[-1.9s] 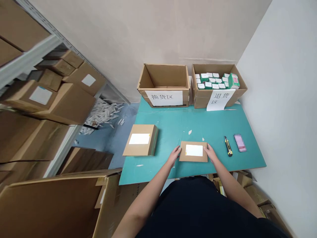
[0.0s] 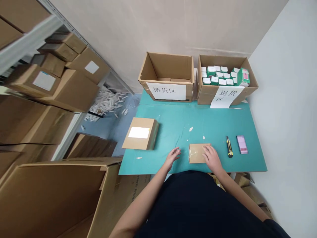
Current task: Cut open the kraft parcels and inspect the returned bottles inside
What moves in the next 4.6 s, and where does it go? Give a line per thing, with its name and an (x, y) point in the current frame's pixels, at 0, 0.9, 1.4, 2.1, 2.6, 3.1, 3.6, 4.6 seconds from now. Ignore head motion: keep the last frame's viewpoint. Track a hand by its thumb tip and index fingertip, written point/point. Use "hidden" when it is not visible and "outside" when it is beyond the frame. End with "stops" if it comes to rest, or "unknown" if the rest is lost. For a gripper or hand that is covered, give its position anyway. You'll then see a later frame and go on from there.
small kraft parcel with handwriting: (200, 153) (201, 154) (201, 154) (207, 155) (211, 153) (206, 153) (199, 153) (200, 153)
black and yellow utility knife: (229, 147) (229, 147) (229, 147) (229, 147) (229, 147) (229, 147) (230, 145) (200, 154)
left hand: (179, 150)/(179, 148) (180, 150)/(179, 148) (173, 149)/(173, 147) (176, 151)/(176, 148) (178, 151)/(178, 148) (185, 154)/(185, 150) (189, 156)/(185, 153) (191, 157)/(189, 154)
right hand: (206, 153)/(203, 147) (213, 148)/(211, 144) (214, 149)/(215, 145) (222, 150)/(217, 147) (225, 152)/(225, 147) unknown

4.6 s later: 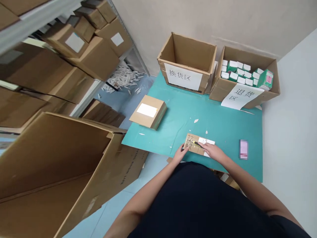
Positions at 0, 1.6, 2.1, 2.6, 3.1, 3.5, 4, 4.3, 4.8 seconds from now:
black and yellow utility knife: (199, 145) (201, 144) (208, 146) (211, 147) (205, 145) (211, 147) (223, 153) (231, 158) (228, 154)
right hand: (204, 150)/(197, 143) (208, 147)/(201, 145) (217, 149)/(206, 146) (217, 151)/(208, 148) (211, 149)/(202, 146) (218, 151)/(208, 147) (234, 160)/(221, 154) (242, 164)/(227, 157) (223, 156)/(224, 151)

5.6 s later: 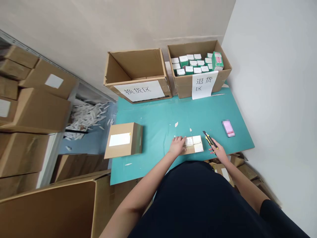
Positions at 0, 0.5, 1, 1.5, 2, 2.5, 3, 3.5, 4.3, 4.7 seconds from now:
black and yellow utility knife: (211, 141) (211, 147) (211, 148) (212, 151) (211, 146) (210, 146) (211, 152) (213, 157) (210, 149) (213, 156)
right hand: (210, 145)/(211, 138) (213, 151)/(211, 144) (212, 150)/(211, 144) (213, 154)/(212, 147) (212, 149)/(212, 143) (212, 149)/(211, 143) (213, 154)/(211, 147) (214, 160)/(212, 153) (212, 153)/(211, 147) (214, 159)/(212, 151)

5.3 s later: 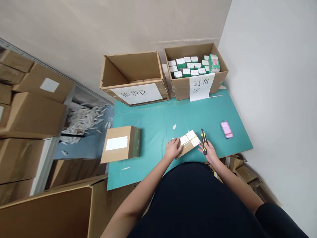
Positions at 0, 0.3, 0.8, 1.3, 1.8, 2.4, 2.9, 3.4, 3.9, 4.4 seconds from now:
black and yellow utility knife: (204, 142) (191, 125) (208, 143) (207, 134) (212, 145) (212, 142) (213, 145) (216, 146) (211, 141) (214, 145)
left hand: (182, 145)/(180, 138) (183, 146)/(182, 140) (184, 140)/(183, 130) (185, 151)/(186, 137) (188, 153)/(189, 137) stops
right hand: (203, 141)/(203, 140) (191, 125)/(190, 124) (209, 142)/(208, 140) (206, 136)/(206, 133) (210, 149)/(210, 143) (209, 147)/(208, 141) (211, 150)/(209, 143) (214, 152)/(213, 146) (209, 147)/(208, 141) (212, 151)/(210, 145)

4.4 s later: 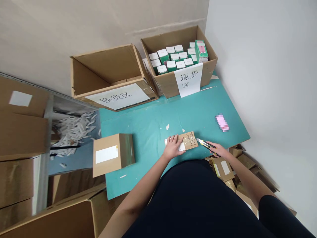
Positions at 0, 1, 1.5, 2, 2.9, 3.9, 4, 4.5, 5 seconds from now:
small kraft parcel with handwriting: (182, 142) (182, 141) (182, 142) (183, 142) (179, 129) (184, 142) stops
black and yellow utility knife: (208, 146) (214, 141) (209, 132) (202, 132) (202, 132) (206, 134) (205, 136) (179, 145) (167, 155)
left hand: (184, 151)/(183, 138) (185, 151)/(182, 137) (169, 142)/(165, 139) (164, 137)/(171, 142) (171, 134)/(165, 126) (173, 148)/(170, 144) (173, 148)/(170, 144) (173, 149)/(172, 144) (174, 149)/(173, 145)
right hand: (208, 148)/(206, 142) (213, 144)/(215, 138) (209, 136)/(211, 131) (194, 130)/(192, 132) (187, 125)/(189, 117) (208, 134)/(210, 132) (207, 133)/(209, 133) (193, 143)/(190, 138) (186, 146)/(179, 144)

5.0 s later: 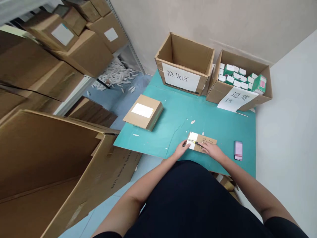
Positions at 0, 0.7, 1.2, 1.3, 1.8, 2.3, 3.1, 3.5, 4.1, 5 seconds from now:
black and yellow utility knife: (199, 145) (201, 143) (203, 143) (203, 143) (216, 147) (224, 150) (229, 155) (230, 157) (231, 158) (229, 162)
left hand: (190, 144)/(189, 140) (190, 143)/(190, 141) (190, 143)/(189, 141) (190, 143)/(189, 141) (189, 143)/(189, 141) (190, 143)/(189, 142) (194, 151)/(198, 138) (193, 153)/(202, 140) stops
right hand: (202, 149)/(197, 144) (203, 147)/(197, 143) (206, 146)/(200, 143) (206, 147)/(200, 143) (219, 150)/(211, 147) (229, 155)/(220, 150) (224, 157)/(224, 152) (221, 159)/(220, 154) (221, 161)/(219, 155) (219, 168)/(217, 161)

